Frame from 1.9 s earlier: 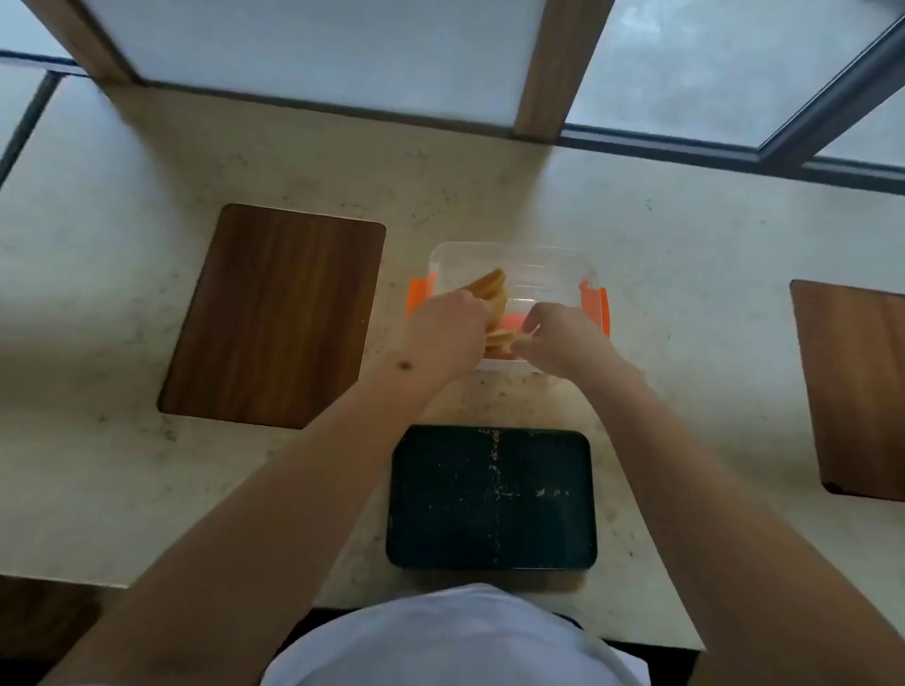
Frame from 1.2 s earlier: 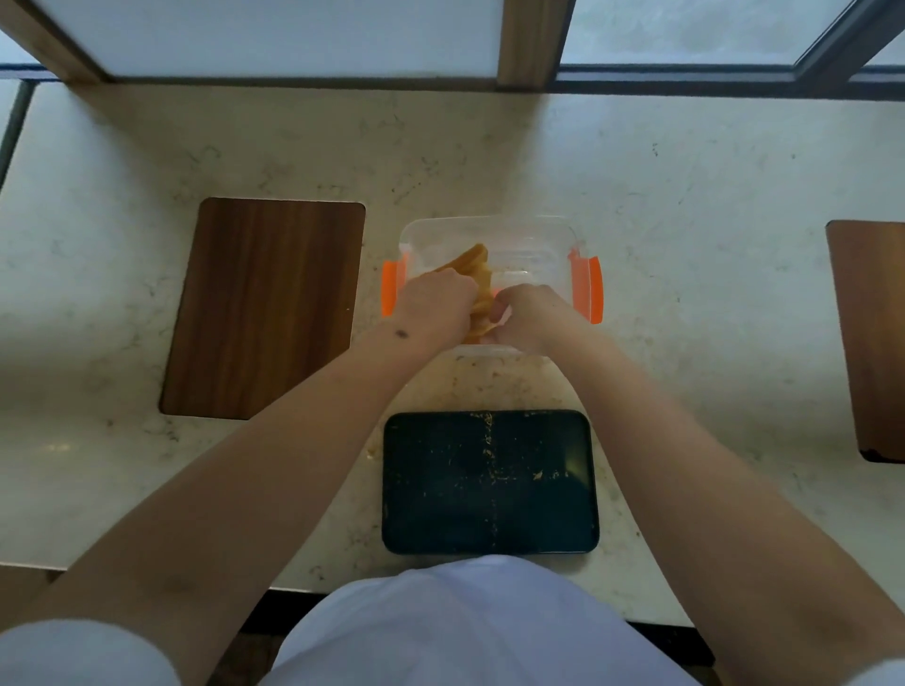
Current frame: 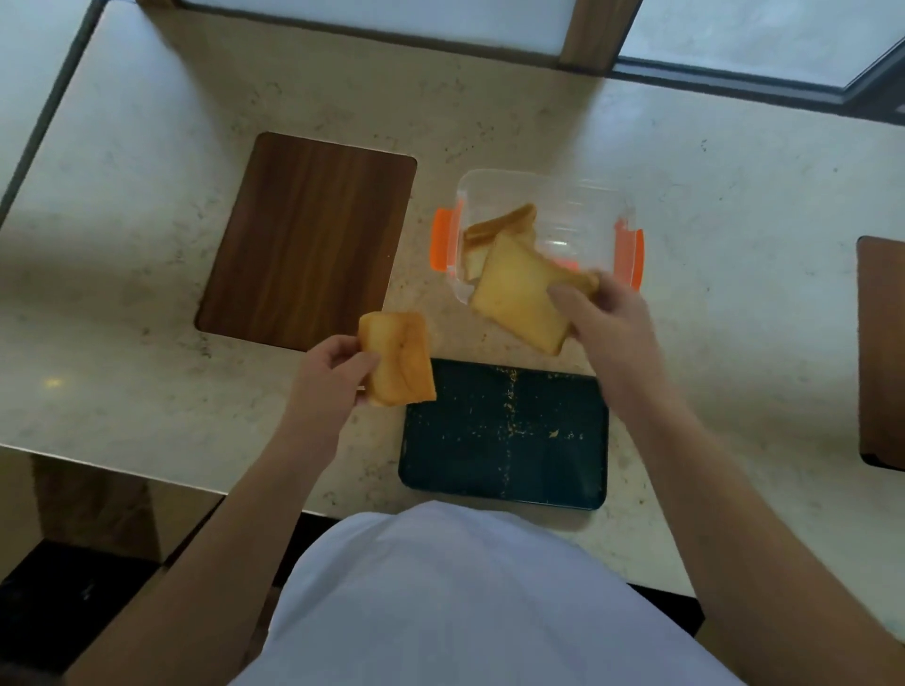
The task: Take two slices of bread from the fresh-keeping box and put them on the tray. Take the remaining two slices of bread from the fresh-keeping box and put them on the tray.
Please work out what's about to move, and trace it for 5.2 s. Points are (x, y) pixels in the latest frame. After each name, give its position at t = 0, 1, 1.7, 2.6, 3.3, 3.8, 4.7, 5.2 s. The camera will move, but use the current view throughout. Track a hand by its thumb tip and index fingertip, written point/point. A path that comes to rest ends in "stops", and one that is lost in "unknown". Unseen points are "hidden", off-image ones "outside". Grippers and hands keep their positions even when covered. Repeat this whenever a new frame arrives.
pale bread slice: (527, 293) (455, 397) stops
browned bread slice: (397, 358) (357, 405) (386, 432) (439, 449) (438, 465) stops
pale bread slice: (502, 223) (502, 223) (502, 223) (502, 223) (502, 223) (502, 223) (529, 216) (536, 224)
left hand: (371, 349)/(373, 340) (342, 392)/(345, 382) (369, 428)/(371, 414) (422, 455)/(407, 423) (405, 462)/(407, 469) (409, 461)/(388, 474) (503, 226)/(506, 224) (515, 235)/(515, 246)
right hand: (550, 286)/(548, 289) (476, 402)/(500, 388) (477, 409)/(490, 397) (490, 441)/(483, 439) (477, 455)/(481, 433) (473, 450)/(476, 430) (521, 246)/(519, 257) (522, 250)/(509, 253)

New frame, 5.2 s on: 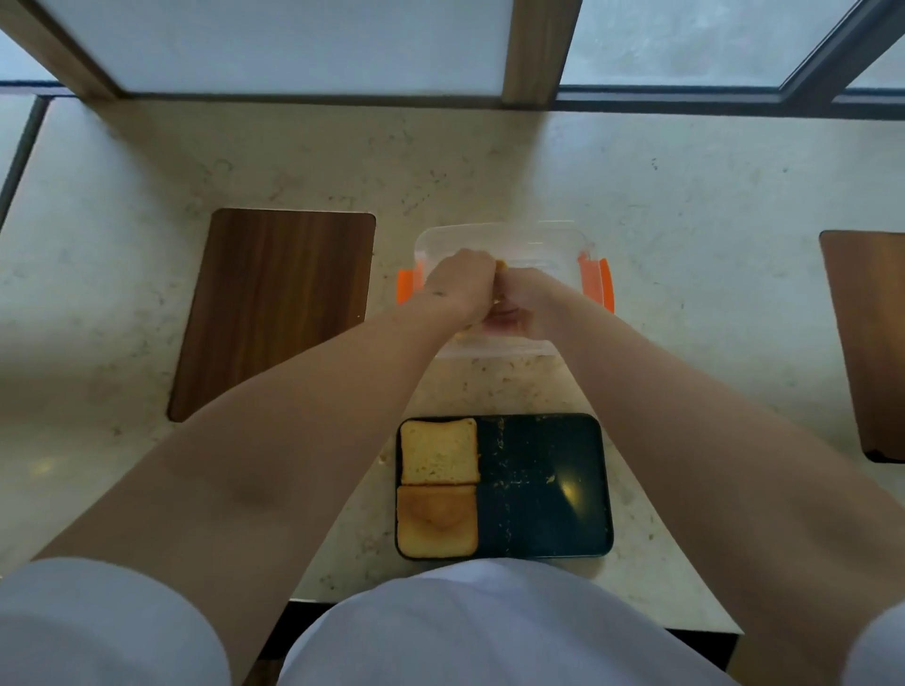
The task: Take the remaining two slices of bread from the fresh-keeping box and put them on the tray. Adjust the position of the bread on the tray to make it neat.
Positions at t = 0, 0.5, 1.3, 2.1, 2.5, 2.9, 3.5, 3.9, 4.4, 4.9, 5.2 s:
pale bread slice: hidden (538, 339) (553, 487) (565, 485) stops
pale bread slice: (501, 266) (523, 293) (444, 490) (481, 510) (500, 536) (539, 537) (572, 550) (570, 551) (569, 577) (571, 592) (576, 599)
left hand: (479, 284)/(481, 296) (534, 309)/(525, 289) (431, 471)/(419, 444) (464, 476)/(465, 458) (478, 506)/(476, 480) (514, 511)/(501, 474) (547, 543)/(527, 516) (547, 539)/(515, 485) (538, 554)/(517, 501) (545, 558)/(523, 507) (550, 553)/(526, 504)
right hand: (489, 297)/(477, 300) (529, 306)/(537, 298) (574, 482)/(575, 480) (578, 485)/(574, 480) (578, 487)/(574, 477) (571, 518)/(563, 519) (594, 506)/(598, 489) (589, 515)/(594, 502) (580, 553)/(591, 562) (587, 556)/(594, 555) (591, 553)/(597, 559)

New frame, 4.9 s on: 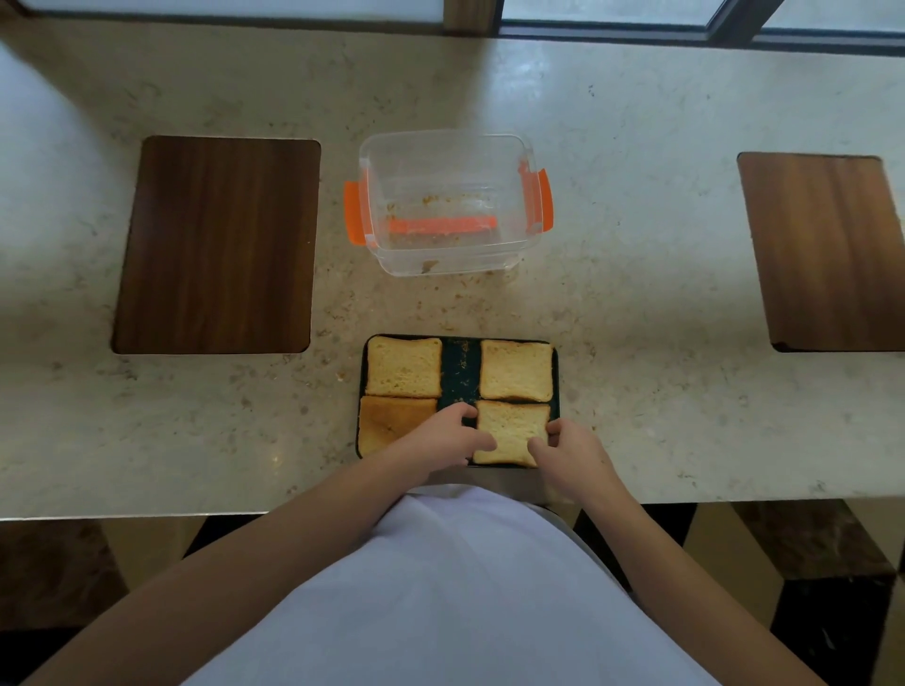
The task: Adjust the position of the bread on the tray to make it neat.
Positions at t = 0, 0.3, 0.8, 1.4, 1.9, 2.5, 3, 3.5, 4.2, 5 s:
pale bread slice: (403, 366) (403, 366) (403, 366) (403, 366) (403, 366) (403, 366) (386, 355) (407, 357) (415, 358) (415, 358)
browned bread slice: (393, 423) (393, 423) (393, 423) (393, 423) (393, 423) (393, 423) (393, 423) (393, 423) (393, 423) (364, 419)
pale bread slice: (512, 433) (515, 432) (518, 415) stops
left hand: (497, 443)/(477, 409) (501, 439)/(480, 407) (357, 382)/(341, 367) (369, 391)/(378, 392) (370, 385)/(366, 364) (372, 384)/(356, 363) (383, 361)/(361, 347) (399, 354)/(379, 349) (348, 412)/(338, 399) (348, 407)/(359, 425)
right hand: (536, 442)/(543, 444) (539, 438)/(545, 445) (552, 399)/(559, 396) (538, 384)/(550, 375) (442, 383)/(451, 367) (426, 383)/(441, 373) (423, 375)/(437, 368) (437, 370)/(453, 372) (431, 410)/(438, 405) (428, 410)/(429, 407)

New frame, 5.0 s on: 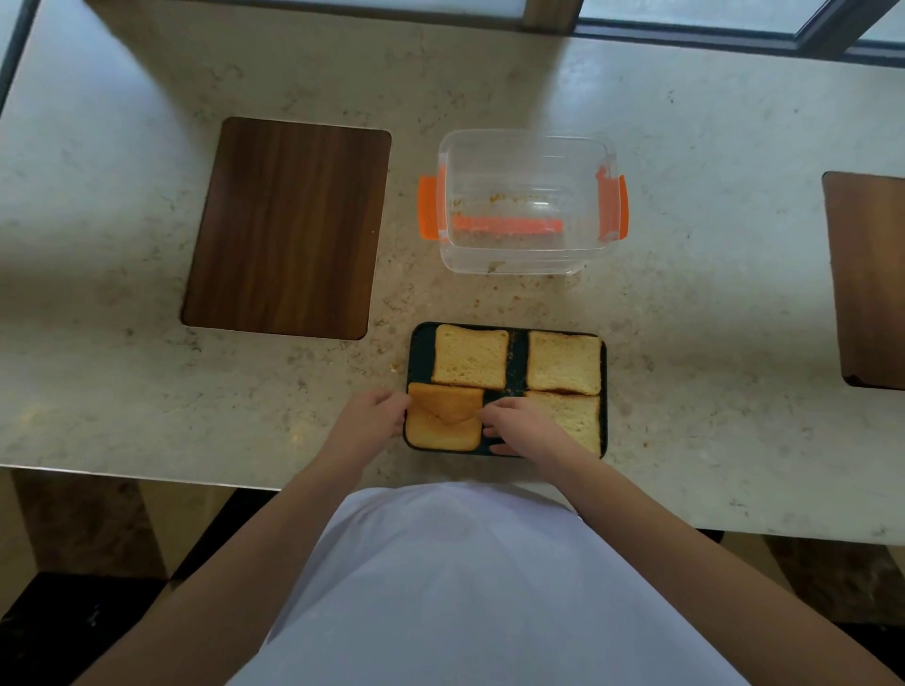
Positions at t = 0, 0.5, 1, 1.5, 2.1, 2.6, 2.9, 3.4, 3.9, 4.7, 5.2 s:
browned bread slice: (444, 417) (454, 423) (489, 435) stops
pale bread slice: (570, 421) (570, 421) (570, 421) (570, 421) (570, 421) (570, 421) (567, 428) (560, 431) stops
left hand: (407, 400)/(413, 418) (419, 388)/(415, 406) (446, 394)/(448, 405) (516, 388)/(509, 369) (547, 376)/(520, 355) (531, 380)/(514, 372) (526, 430)/(522, 417) (538, 426)/(530, 415) (484, 390)/(484, 383) (445, 370)/(442, 364) (522, 376)/(510, 352)
right hand: (482, 410)/(480, 407) (482, 417)/(479, 420) (503, 424)/(502, 438) (598, 398)/(602, 382) (586, 388)/(587, 387) (593, 395)/(594, 385) (604, 431)/(601, 417) (586, 429)/(586, 423) (579, 421)/(582, 407) (486, 388)/(494, 375) (580, 394)/(586, 376)

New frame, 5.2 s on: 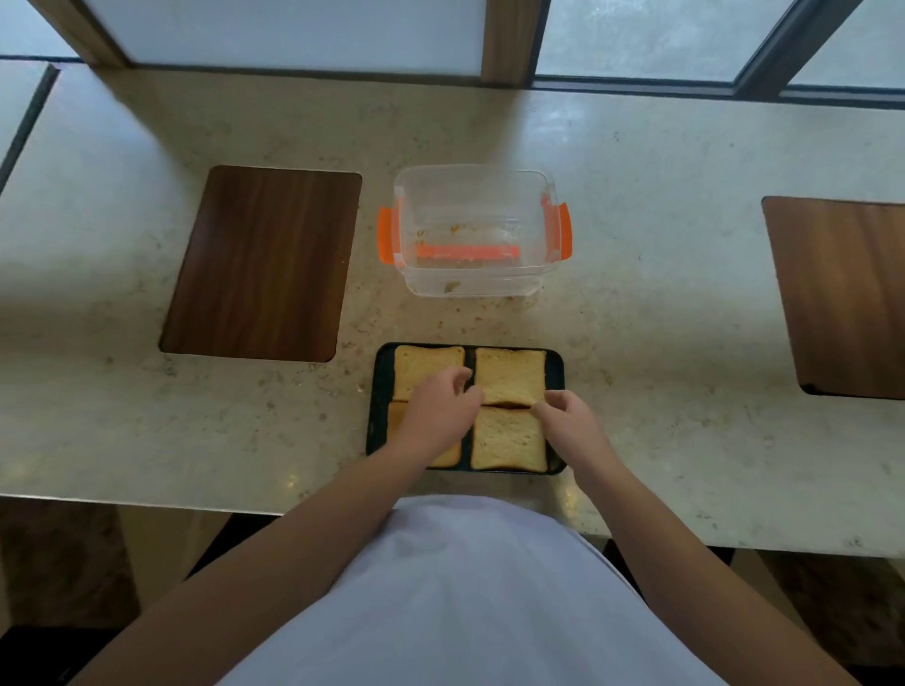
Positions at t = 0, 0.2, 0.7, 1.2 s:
left hand: (475, 387)/(467, 366) (494, 394)/(475, 367) (503, 398)/(482, 381) (458, 373)/(457, 344)
right hand: (534, 404)/(544, 389) (532, 400)/(545, 385) (535, 402)/(547, 390) (504, 383)/(525, 350)

